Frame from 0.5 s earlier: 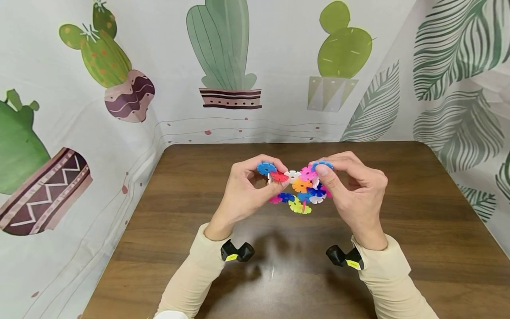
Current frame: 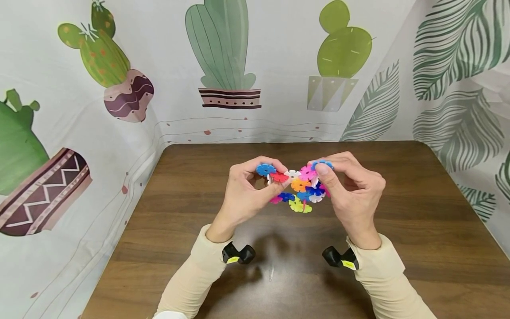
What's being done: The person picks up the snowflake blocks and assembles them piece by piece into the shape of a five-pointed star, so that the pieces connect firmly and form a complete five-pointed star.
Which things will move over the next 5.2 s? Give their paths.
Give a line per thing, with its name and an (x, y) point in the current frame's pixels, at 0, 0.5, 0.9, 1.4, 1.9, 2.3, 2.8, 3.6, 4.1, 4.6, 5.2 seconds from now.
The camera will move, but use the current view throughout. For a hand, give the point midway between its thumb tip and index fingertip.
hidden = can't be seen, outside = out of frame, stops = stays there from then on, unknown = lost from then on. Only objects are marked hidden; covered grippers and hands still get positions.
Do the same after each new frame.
left hand: (287, 179) (286, 175) (285, 172) (293, 176) (287, 179) (279, 173) (279, 173) (280, 172) (281, 173) (287, 177) (281, 163)
right hand: (319, 167) (318, 161) (310, 171) (302, 183) (296, 189) (305, 188) (313, 188) (308, 188) (311, 187) (313, 189) (315, 178)

